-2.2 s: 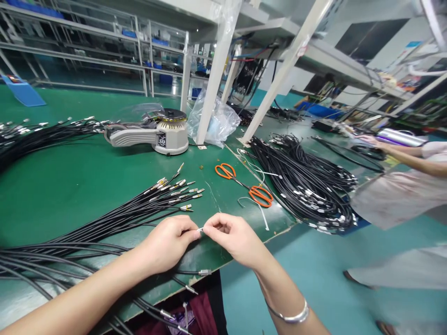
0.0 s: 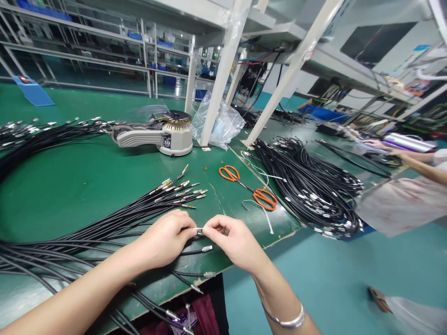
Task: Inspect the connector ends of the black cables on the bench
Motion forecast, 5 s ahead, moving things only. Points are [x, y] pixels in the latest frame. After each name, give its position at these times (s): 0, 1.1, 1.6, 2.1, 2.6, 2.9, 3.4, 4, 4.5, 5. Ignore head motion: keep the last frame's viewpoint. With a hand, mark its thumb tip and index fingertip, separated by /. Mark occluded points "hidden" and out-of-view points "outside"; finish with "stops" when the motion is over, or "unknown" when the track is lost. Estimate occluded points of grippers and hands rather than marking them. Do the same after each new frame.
black cable with metal connector: hidden [190, 207] [194, 211] [197, 218] [195, 228] [197, 230] hidden hidden hidden hidden
left hand: [197, 228]/[197, 236] [184, 204]/[189, 205] [189, 211]/[190, 218] [195, 219]/[193, 227] [193, 225]/[191, 235] [197, 228]/[196, 237] [172, 207]/[174, 214] [176, 198]/[179, 205] [178, 200]/[178, 211] [181, 202]/[180, 213]
right hand: [205, 228]/[204, 235] [199, 208]/[197, 207] [200, 209]/[200, 214] [201, 217]/[202, 221] [199, 224]/[198, 229] [199, 227]/[197, 231] [216, 261]/[212, 270] [183, 193]/[183, 196] [184, 197]/[186, 200] [181, 199]/[183, 204]

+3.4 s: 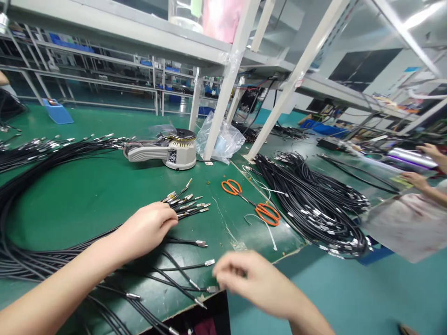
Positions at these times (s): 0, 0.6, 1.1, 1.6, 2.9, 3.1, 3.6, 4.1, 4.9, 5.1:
black cable with metal connector: hidden hidden hidden hidden [193, 222] [193, 224] [198, 236] hidden hidden hidden
left hand: [177, 220]/[179, 227] [180, 211]/[183, 218] [182, 214]/[182, 224] [185, 215]/[185, 226] [190, 222]/[190, 229] [191, 224]/[192, 231] [195, 237]/[195, 244] [188, 236]/[197, 242] [202, 236]/[204, 242] [202, 238]/[203, 246]
right hand: [219, 276]/[215, 286] [188, 206]/[187, 209] [188, 210]/[190, 213] [186, 212]/[187, 217] [197, 221]/[198, 225] [197, 223]/[198, 228] [209, 226]/[206, 235] [212, 237]/[206, 240] [211, 235]/[211, 240] [211, 237]/[210, 243]

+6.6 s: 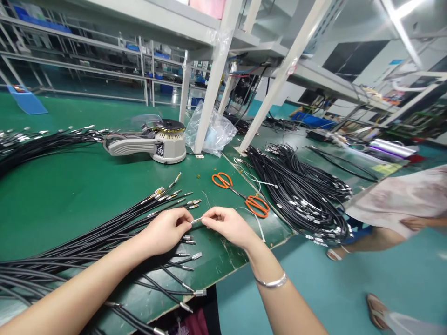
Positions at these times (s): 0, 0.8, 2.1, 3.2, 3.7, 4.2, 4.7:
black cable with metal connector: [196, 221] [200, 231] hidden hidden hidden hidden hidden
black cable with metal connector: hidden hidden hidden hidden [193, 207] [201, 213] [203, 223]
left hand: [191, 223]/[194, 227] [198, 231]/[198, 242] [212, 228]/[212, 235] [213, 252]/[217, 255] [187, 207]/[191, 209] [198, 213]/[197, 222] [202, 222]/[200, 234]
right hand: [202, 220]/[202, 222] [202, 231]/[202, 236] [220, 228]/[220, 227] [235, 280]/[236, 290] [199, 207]/[197, 208] [207, 211]/[207, 216] [206, 221]/[206, 228]

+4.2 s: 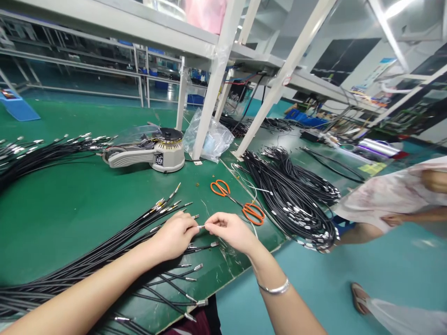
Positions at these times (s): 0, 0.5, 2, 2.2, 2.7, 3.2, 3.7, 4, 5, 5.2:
black cable with metal connector: [201, 227] [204, 237] hidden hidden hidden hidden hidden hidden hidden hidden
left hand: [199, 227]/[197, 234] [202, 236]/[200, 247] [182, 227]/[180, 237] [184, 228]/[181, 240] [159, 232]/[167, 233] [169, 225]/[171, 230] [171, 224]/[172, 233] [173, 227]/[173, 237] [156, 231]/[155, 240] [156, 230]/[154, 242]
right hand: [207, 226]/[207, 229] [207, 235]/[206, 241] [189, 223]/[190, 230] [188, 226]/[188, 231] [188, 222]/[186, 224] [177, 223]/[174, 225] [177, 223]/[177, 228] [176, 227]/[175, 231] [163, 225]/[162, 231] [162, 227]/[161, 232]

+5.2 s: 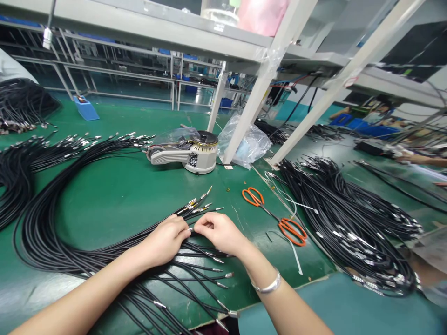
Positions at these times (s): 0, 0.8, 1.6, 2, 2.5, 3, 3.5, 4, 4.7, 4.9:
black cable with metal connector: hidden hidden [239, 235] [242, 246] hidden hidden hidden hidden hidden hidden
black cable with metal connector: hidden hidden hidden hidden hidden hidden hidden [224, 209] [225, 214] [228, 217]
left hand: [191, 228]/[188, 239] [196, 240]/[198, 222] [239, 234]/[234, 243] [244, 246]/[237, 257] [210, 217]/[210, 220] [215, 213]/[214, 218] [218, 216]/[216, 225] [221, 215]/[225, 212] [224, 212]/[223, 220] [227, 218]/[227, 222]
right hand: [197, 227]/[195, 231] [252, 224]/[246, 223] [243, 234]/[242, 238] [246, 246]/[246, 251] [227, 217]/[222, 216] [221, 211]/[220, 214] [222, 215]/[221, 218] [228, 208]/[228, 211] [228, 210]/[228, 214] [232, 215]/[232, 219]

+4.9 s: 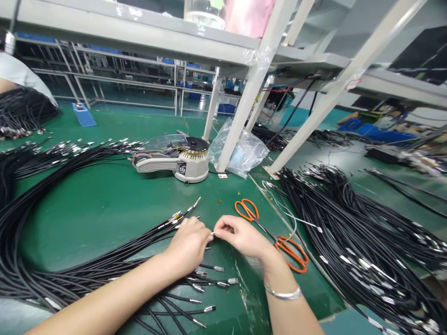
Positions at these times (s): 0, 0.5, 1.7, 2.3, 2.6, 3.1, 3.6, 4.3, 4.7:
black cable with metal connector: hidden hidden hidden hidden [186, 222] [192, 222] [191, 225] [193, 224] [198, 230]
left hand: [211, 235]/[212, 239] [162, 240]/[168, 243] [181, 229]/[178, 240] [184, 253]/[184, 261] [181, 238]/[190, 235] [187, 223]/[188, 231] [188, 225]/[189, 233] [193, 226]/[192, 238] [195, 232]/[197, 239]
right hand: [217, 232]/[217, 236] [198, 225]/[194, 225] [187, 227]/[188, 232] [202, 223]/[201, 226] [194, 221]/[192, 223] [196, 224]/[197, 227] [195, 223]/[196, 227] [198, 222]/[198, 226] [205, 220]/[203, 225]

